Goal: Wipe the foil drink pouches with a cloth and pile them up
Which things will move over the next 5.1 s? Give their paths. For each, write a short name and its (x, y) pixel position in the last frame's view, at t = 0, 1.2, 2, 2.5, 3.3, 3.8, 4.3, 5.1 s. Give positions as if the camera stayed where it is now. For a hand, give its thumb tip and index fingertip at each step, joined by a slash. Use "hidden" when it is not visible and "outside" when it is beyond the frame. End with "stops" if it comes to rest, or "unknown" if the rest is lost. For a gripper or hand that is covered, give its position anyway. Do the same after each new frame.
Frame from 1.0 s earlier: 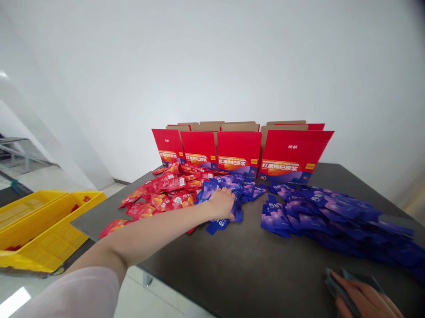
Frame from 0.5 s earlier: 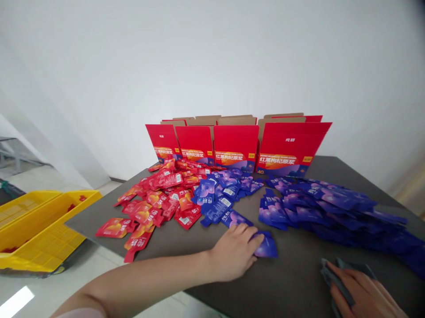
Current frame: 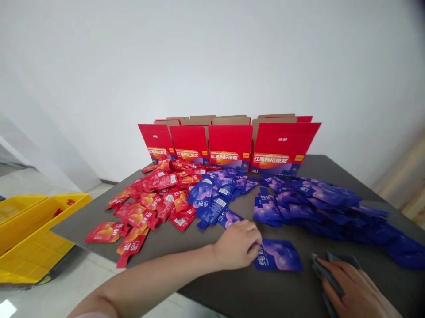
gray cloth: (335, 276) (328, 271) (320, 276) (315, 272) (319, 273) (321, 275) (320, 279) (324, 278)
blue foil drink pouch: (278, 256) (274, 257) (272, 257) (264, 257) (271, 255) (269, 255) (276, 256) (272, 255)
left hand: (261, 250)/(262, 246) (252, 256)/(254, 246) (250, 256)/(256, 245) (251, 255)/(258, 239) stops
right hand: (322, 281)/(315, 262) (308, 263)/(305, 251) (300, 271)/(295, 261) (269, 253)/(261, 249) (284, 269)/(272, 255) (284, 266)/(276, 249) (310, 266)/(303, 252) (302, 274)/(298, 262)

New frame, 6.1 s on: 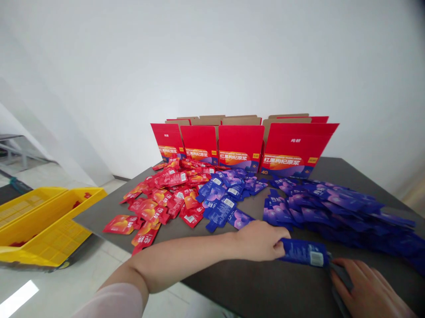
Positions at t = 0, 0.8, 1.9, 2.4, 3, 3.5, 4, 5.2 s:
gray cloth: (344, 283) (339, 281) (336, 283) (329, 271) (332, 275) (342, 277) hidden hidden
blue foil drink pouch: (302, 253) (284, 252) (292, 255) (276, 254) (291, 255) (293, 255) (306, 259) hidden
left hand: (283, 250)/(285, 246) (266, 264)/(266, 252) (263, 257)/(266, 255) (262, 256)/(270, 254) (262, 257)/(270, 254) (271, 271)/(273, 251) (295, 258)/(294, 252) (246, 228)/(253, 216)
right hand: (329, 274)/(332, 264) (284, 262)/(276, 251) (326, 276)/(320, 264) (283, 250)/(276, 248) (321, 261)/(313, 248) (330, 273)/(327, 263) unknown

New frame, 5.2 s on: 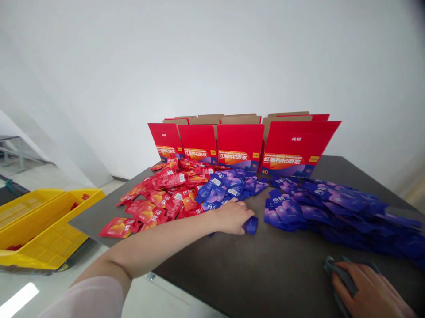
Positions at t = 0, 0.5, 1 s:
blue foil drink pouch: (246, 224) (290, 280) (283, 282)
left hand: (247, 230)/(254, 217) (294, 278)/(287, 252) (270, 279)/(268, 265)

